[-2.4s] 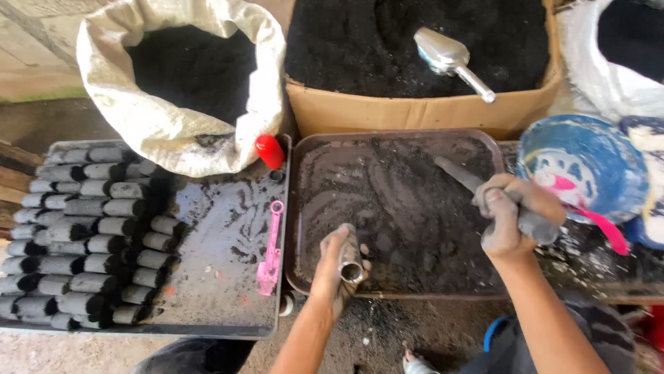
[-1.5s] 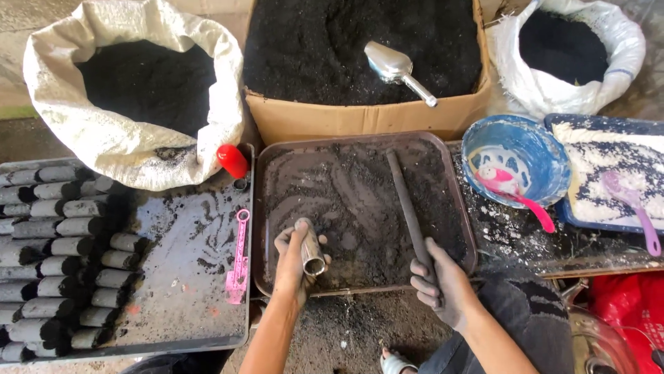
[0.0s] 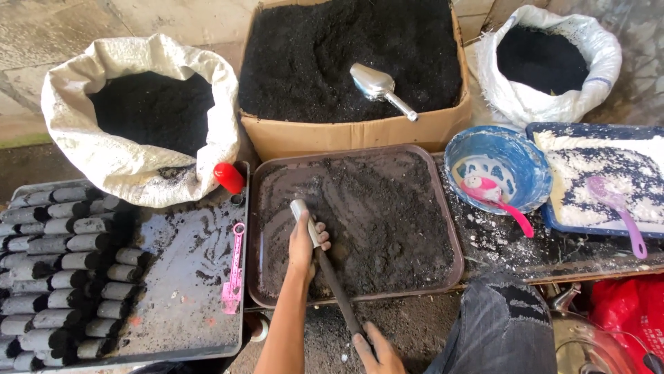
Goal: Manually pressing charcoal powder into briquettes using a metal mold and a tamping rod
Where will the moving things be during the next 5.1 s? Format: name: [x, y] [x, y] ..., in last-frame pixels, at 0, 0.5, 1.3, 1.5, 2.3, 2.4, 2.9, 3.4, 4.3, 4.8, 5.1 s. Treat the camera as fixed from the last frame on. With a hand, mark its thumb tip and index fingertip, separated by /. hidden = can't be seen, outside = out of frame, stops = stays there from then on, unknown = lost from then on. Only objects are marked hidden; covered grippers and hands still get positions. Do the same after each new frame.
metal tube mold: [305, 222] [305, 224] [360, 208] [358, 210] [362, 209] [361, 209] [362, 210] [363, 211] [365, 216] [319, 203] [268, 197]
dark tamping rod: [335, 286] [336, 291] [369, 285] [369, 285] [369, 278] [369, 278] [369, 275] [370, 275] [371, 274] [343, 273] [312, 273]
left hand: [306, 209]/[314, 219] [307, 212]/[313, 222] [374, 198]/[374, 201] [372, 201]/[371, 204] [377, 202]/[373, 207] [376, 202]/[372, 208] [379, 202]/[374, 207] [377, 202]/[374, 210] [380, 208]/[374, 216] [330, 193]/[322, 196] [286, 199]/[254, 186]
right hand: [354, 331]/[366, 324] [351, 329]/[365, 321] [375, 321]/[387, 323] [374, 321]/[378, 320] [375, 317]/[382, 311] [373, 316]/[381, 311] [371, 314]/[364, 308] [372, 311]/[376, 304] [372, 306]/[368, 297] [359, 326]/[354, 320] [338, 332]/[338, 336]

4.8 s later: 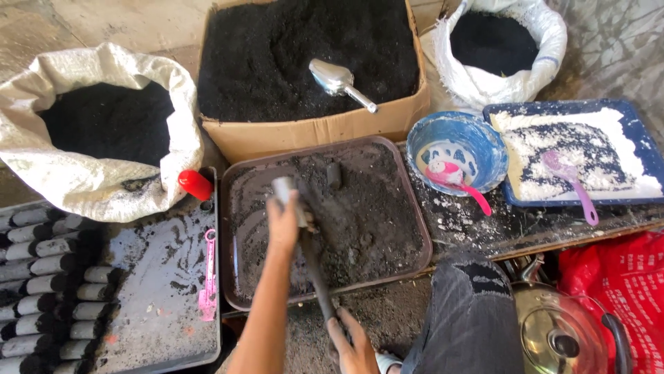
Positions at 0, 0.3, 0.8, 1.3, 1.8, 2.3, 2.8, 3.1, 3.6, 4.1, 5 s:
metal tube mold: [289, 202] [238, 201] [262, 197] stops
dark tamping rod: [314, 268] [284, 272] [305, 264] [306, 266] [300, 259] stops
cylindrical charcoal briquette: [334, 175] [334, 175] [334, 175] [336, 179] [234, 227] [80, 297] [107, 265] [110, 254] [110, 261] [105, 262] [110, 258]
left hand: [293, 191]/[287, 194] [250, 201]/[217, 191] [318, 202]/[313, 160] [335, 195]/[336, 159] [247, 240]/[229, 210] [97, 302]/[72, 290] [118, 274]/[95, 256] [121, 259]/[98, 248] [125, 263]/[99, 262] [105, 280]/[87, 260] [118, 262]/[97, 253]
right hand: [332, 318]/[330, 312] [313, 326]/[314, 330] [325, 310]/[338, 298] [322, 308]/[326, 312] [313, 316]/[323, 309] [311, 318]/[330, 302] [313, 318]/[339, 300] [311, 319]/[327, 306] [311, 317]/[323, 312] [311, 318]/[338, 300] [312, 318]/[342, 298]

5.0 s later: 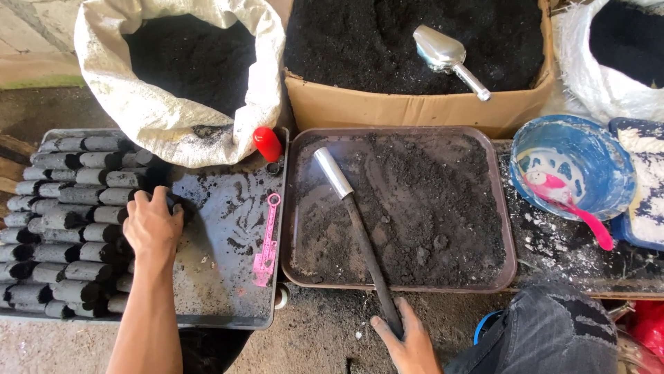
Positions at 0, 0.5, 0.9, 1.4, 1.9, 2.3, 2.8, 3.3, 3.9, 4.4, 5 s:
metal tube mold: [333, 172] [333, 172] [333, 173] [307, 130] [301, 202] [294, 196] [291, 182] [299, 186] [316, 196] [347, 222] [346, 220]
dark tamping rod: [365, 247] [365, 248] [360, 246] [391, 261] [451, 193] [452, 187] [463, 198] stops
left hand: [181, 209]/[163, 195] [242, 205]/[265, 186] [332, 208]/[368, 193] [330, 138]/[319, 124] [324, 215]/[308, 201] [315, 209]/[292, 191] [312, 192]/[290, 174] [319, 196]/[298, 177] [339, 208]/[322, 188] [362, 232]/[352, 210] [360, 230]/[352, 209]
right hand: [371, 315]/[398, 298] [374, 312]/[395, 299] [386, 310]/[399, 300] [443, 308]/[450, 292] [474, 225]/[484, 212] [479, 228]/[491, 215] [298, 291]/[291, 274] [377, 231]/[367, 205] [393, 210]/[382, 185] [384, 190]/[383, 158] [405, 209]/[398, 184]

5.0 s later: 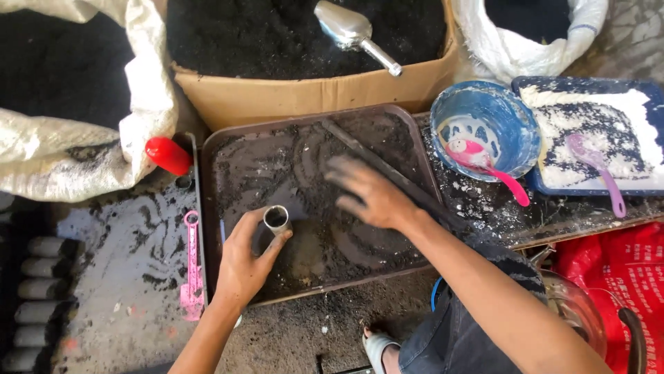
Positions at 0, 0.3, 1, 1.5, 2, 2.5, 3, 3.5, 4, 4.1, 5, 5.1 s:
metal tube mold: [277, 223] [277, 232] [279, 230] [279, 231] [274, 224] [273, 218] [288, 221] stops
left hand: [290, 234]/[277, 213] [290, 235]/[282, 215] [288, 237]/[279, 216] [288, 239]/[279, 217] [282, 233]/[275, 217] [284, 229]/[272, 217] [296, 226]/[289, 212] [298, 222]/[288, 211] [299, 221]/[289, 207] stops
right hand: [336, 201]/[325, 175] [320, 198]/[312, 178] [309, 236]/[298, 205] [311, 224]/[329, 223] [318, 219]/[337, 225] [361, 159]/[357, 183] [365, 177]/[362, 193] [343, 203]/[354, 182] [337, 207]/[330, 185] [327, 205]/[315, 181] [290, 222]/[286, 212] [291, 221]/[287, 212]

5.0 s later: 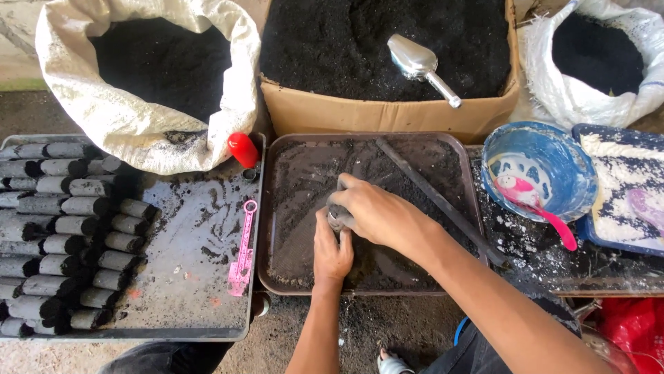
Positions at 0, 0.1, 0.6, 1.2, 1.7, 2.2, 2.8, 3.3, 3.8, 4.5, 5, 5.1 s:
metal tube mold: [336, 219] [337, 219] [337, 218] [342, 215] [336, 219] [325, 219] stops
left hand: [343, 226]/[338, 207] [343, 226]/[337, 209] [344, 225]/[338, 212] [344, 229]/[337, 210] [350, 226]/[338, 213] [343, 230]/[335, 222] [343, 230]/[328, 218] [343, 230]/[322, 219] [338, 237]/[322, 221] [339, 231]/[324, 225] stops
right hand: [342, 222]/[339, 213] [344, 221]/[340, 213] [343, 220]/[343, 208] [404, 193]/[392, 187] [373, 203]/[375, 175] [355, 280]/[346, 237] [354, 266]/[372, 266] [369, 192]/[356, 209] [319, 193]/[321, 175] [325, 201]/[318, 191] [339, 226]/[331, 207] [355, 222]/[352, 206]

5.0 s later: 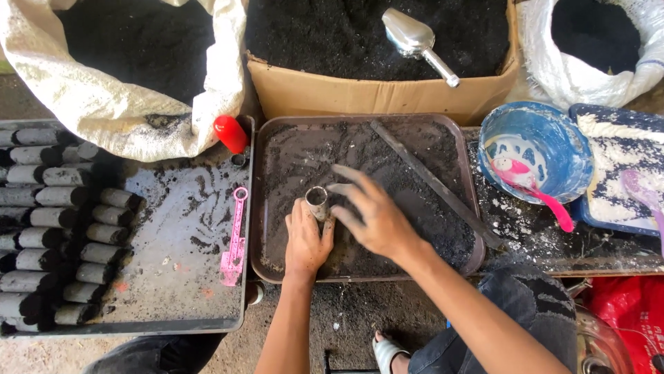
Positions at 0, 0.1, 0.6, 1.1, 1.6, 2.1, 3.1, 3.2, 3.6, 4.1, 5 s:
left hand: [333, 218]/[318, 212] [334, 215]/[317, 211] [337, 212]/[319, 209] [338, 211]/[320, 208] [337, 211]/[318, 208] [332, 220]/[312, 197] [335, 216]/[315, 208] [335, 217]/[314, 208] [334, 219]/[314, 208] [335, 216]/[315, 209] [333, 220]/[312, 201]
right hand: [334, 209]/[326, 190] [350, 205]/[347, 188] [340, 244]/[334, 216] [366, 261]/[370, 256] [361, 224]/[366, 224] [290, 163]/[296, 186] [332, 166]/[334, 149] [324, 168]/[310, 157] [383, 240]/[369, 229] [366, 225]/[360, 223] [326, 203]/[321, 197]

